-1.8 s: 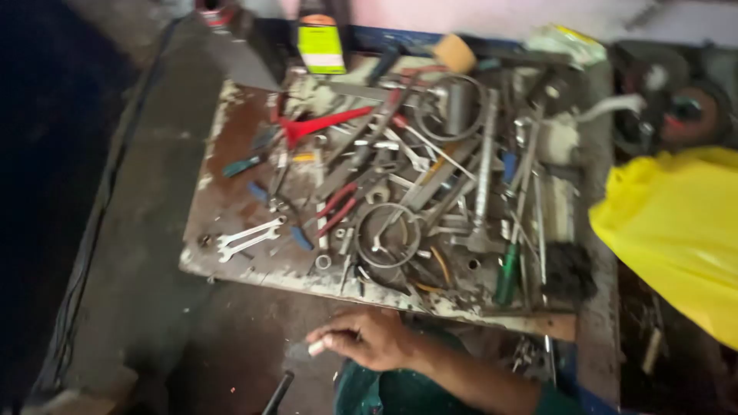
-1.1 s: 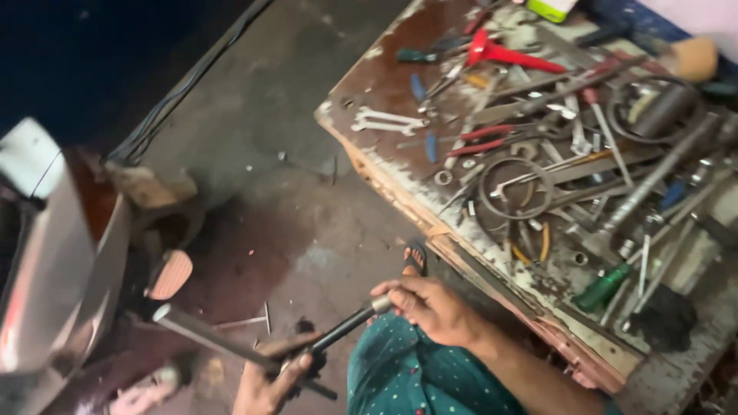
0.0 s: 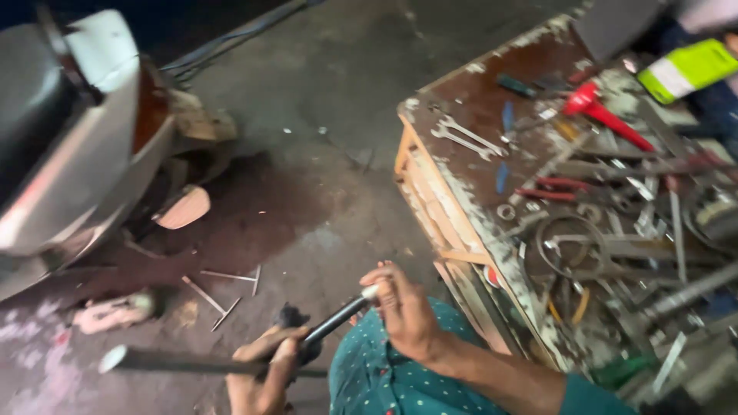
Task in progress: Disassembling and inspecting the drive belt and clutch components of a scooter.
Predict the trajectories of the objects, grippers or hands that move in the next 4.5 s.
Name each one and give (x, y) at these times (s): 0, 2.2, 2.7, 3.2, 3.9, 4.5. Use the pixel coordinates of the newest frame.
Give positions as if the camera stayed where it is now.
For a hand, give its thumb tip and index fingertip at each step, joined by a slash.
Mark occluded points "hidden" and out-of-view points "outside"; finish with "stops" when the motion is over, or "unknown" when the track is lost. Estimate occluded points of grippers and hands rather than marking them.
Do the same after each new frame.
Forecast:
large sliding T-handle wrench: (277, 357) (218, 398) (123, 358) (157, 344) (158, 296) (158, 292)
small silver socket: (371, 293) hidden (110, 318) (125, 320) (137, 288) (145, 265)
Y-shaped clutch holder tool: hidden hidden hidden hidden (193, 243) (164, 228)
dark cloth rag: (291, 318) hidden (155, 368) hidden hidden (171, 291)
left hand: (287, 344)/(299, 332) (210, 391)/(215, 400) (104, 351)/(125, 352) (139, 348)/(147, 338) (148, 294)/(160, 293) (147, 286)/(157, 281)

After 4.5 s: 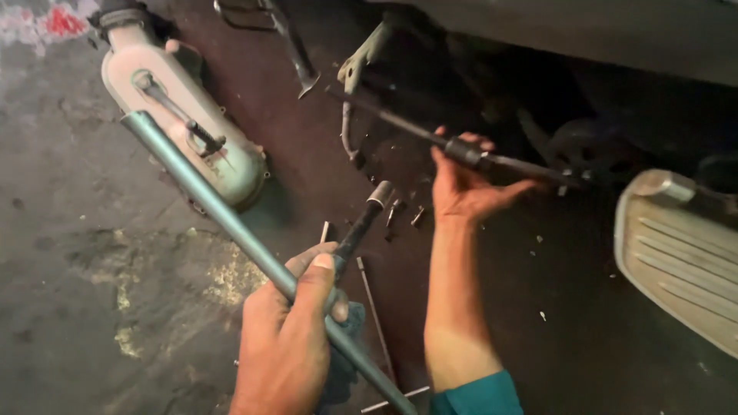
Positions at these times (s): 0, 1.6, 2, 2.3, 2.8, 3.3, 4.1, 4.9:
large sliding T-handle wrench: (314, 297) (306, 304) (314, 304) (318, 298) (373, 267) (469, 296) (521, 289) (530, 288)
small silver socket: (382, 193) (375, 217) (382, 218) (390, 212) (419, 201) (493, 207) (573, 201) (578, 201)
Y-shaped clutch holder tool: (464, 151) hidden hidden (496, 152) (493, 147) (493, 147) (493, 147) (496, 159)
dark cloth rag: (346, 352) (331, 347) (337, 350) (342, 347) (348, 281) (352, 236) (319, 182) (435, 181)
left hand: (323, 253)/(338, 252) (319, 276)/(326, 271) (330, 274)/(333, 269) (336, 267)/(339, 264) (389, 245)/(387, 247) (442, 259)/(431, 238) (401, 170)/(386, 159) (535, 185)/(534, 168)

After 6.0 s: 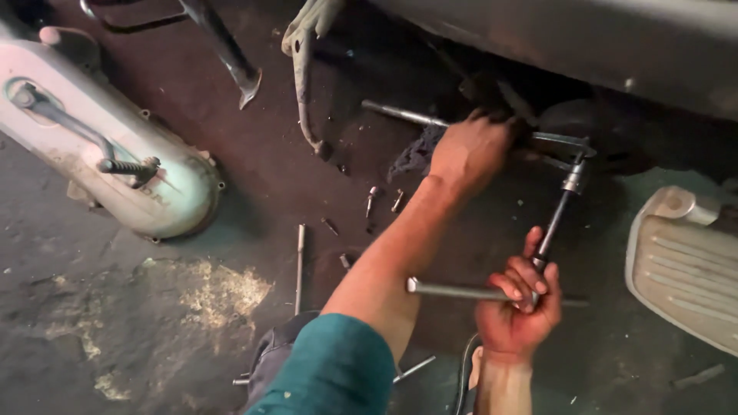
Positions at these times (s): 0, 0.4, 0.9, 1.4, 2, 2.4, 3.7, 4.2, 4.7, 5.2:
large sliding T-handle wrench: (533, 279) (530, 282) (526, 282) (523, 287) (504, 269) (497, 273) (508, 283) (521, 283) (536, 283) (516, 293)
small silver socket: (573, 181) (577, 180) (573, 176) (574, 179) (556, 170) (544, 179) (562, 180) (576, 186) (595, 194) (579, 201)
dark cloth rag: (415, 153) (407, 160) (392, 181) (378, 202) (360, 200) hidden (393, 223) (501, 289) outside (658, 391)
left hand: (522, 148)/(516, 128) (527, 157)/(525, 133) (499, 145)/(494, 127) (433, 260)/(424, 256) (431, 259)/(434, 242) (425, 254)/(420, 245) (468, 265)/(456, 256) unknown
right hand: (556, 269)/(538, 236) (553, 267)/(537, 235) (550, 263)/(532, 233) (549, 263)/(531, 232) (586, 296)/(581, 307) (591, 305)/(582, 319) (698, 356)/(641, 349) unknown

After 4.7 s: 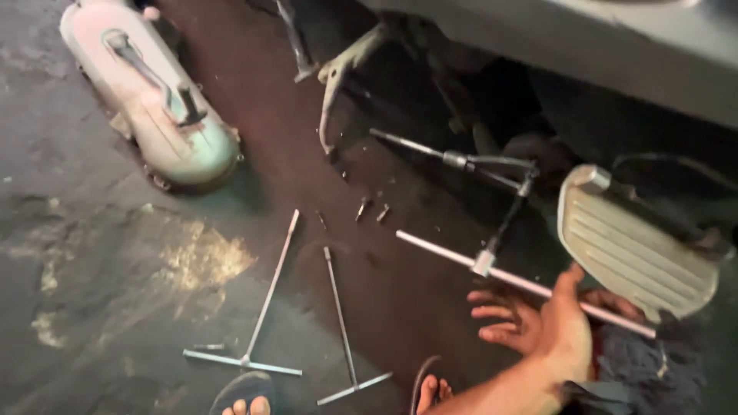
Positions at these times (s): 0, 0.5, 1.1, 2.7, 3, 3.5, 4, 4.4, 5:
large sliding T-handle wrench: (484, 262) (468, 265) (467, 263) (467, 264) (463, 272) (472, 274) (471, 257) (465, 279) (463, 259)
small silver socket: (526, 187) (515, 189) (517, 185) (520, 187) (510, 189) (511, 190) (512, 188) (507, 193) (515, 185)
dark cloth rag: (646, 367) (589, 397) hidden (506, 353) stops
left hand: (574, 266)/(625, 311) (553, 264)/(586, 304) (535, 277)/(558, 316) (433, 238)/(466, 260) (442, 263)/(475, 279) (498, 312)/(497, 296) (466, 265)/(462, 253) (458, 279)/(475, 299) (478, 300)/(446, 269)
right hand: outside/(586, 393) (602, 401)/(584, 381) (575, 335)/(559, 299) unknown

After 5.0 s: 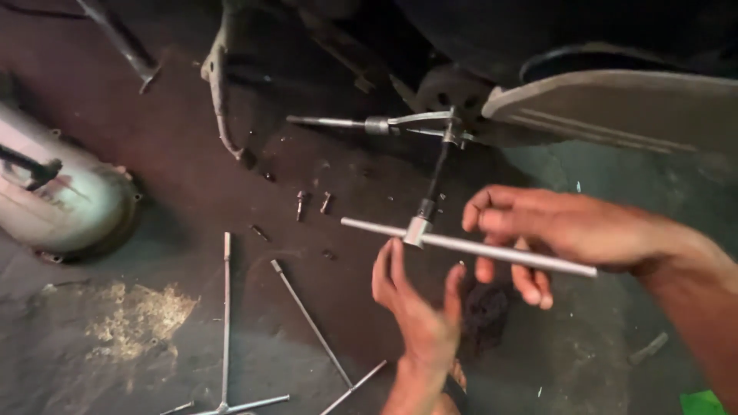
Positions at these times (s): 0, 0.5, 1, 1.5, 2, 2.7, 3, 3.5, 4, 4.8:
large sliding T-handle wrench: (417, 231) (424, 231) (425, 239) (423, 226) (430, 245) (422, 229) (422, 236) (428, 239) (418, 232) (425, 238)
left hand: (446, 270)/(401, 247) (405, 234)/(425, 244) (409, 249)/(442, 266) (424, 238)/(411, 224) (412, 244)/(434, 259) (433, 246)/(406, 227) (401, 236)/(428, 258) (402, 252)/(451, 275) (401, 230)/(422, 253) (438, 253)/(415, 222)
right hand: (491, 225)/(468, 222) (463, 248)/(435, 219) (464, 292)/(438, 273) (501, 197)/(453, 199) (441, 282)/(413, 247) (518, 200)/(482, 221) (473, 224)/(464, 218) (465, 255)/(458, 249) (486, 214)/(478, 220) (521, 224)/(490, 235)

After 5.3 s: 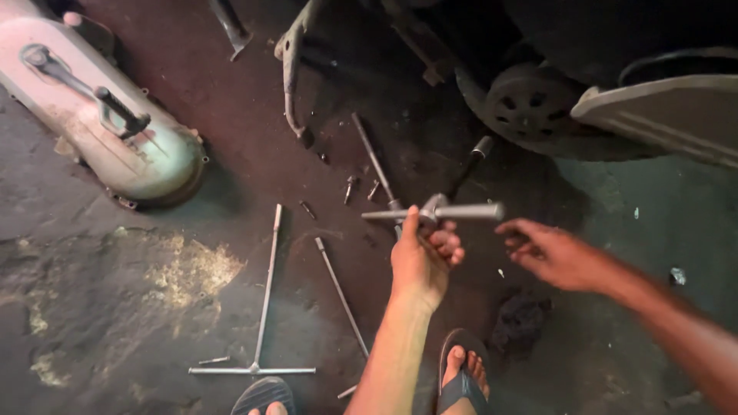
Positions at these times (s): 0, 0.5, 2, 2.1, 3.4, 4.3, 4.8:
large sliding T-handle wrench: (434, 210) (418, 178) (424, 256) stops
small silver socket: (483, 146) hidden hidden hidden (446, 196) stops
round clutch bell with holes: (529, 104) (529, 104) (533, 93) (532, 93) (393, 220) (301, 211) (301, 211)
left hand: (410, 212)/(445, 225) (374, 208)/(392, 211) (497, 88)/(484, 69) (498, 91)/(487, 70) (344, 200)/(392, 181) (397, 148)/(382, 120) (508, 123)/(498, 64)
right hand: (520, 254)/(505, 239) (505, 276)/(496, 262) (583, 111)/(539, 127) (582, 104)/(537, 119) (478, 273)/(479, 250) (513, 196)/(527, 172) (536, 148)/(564, 111)

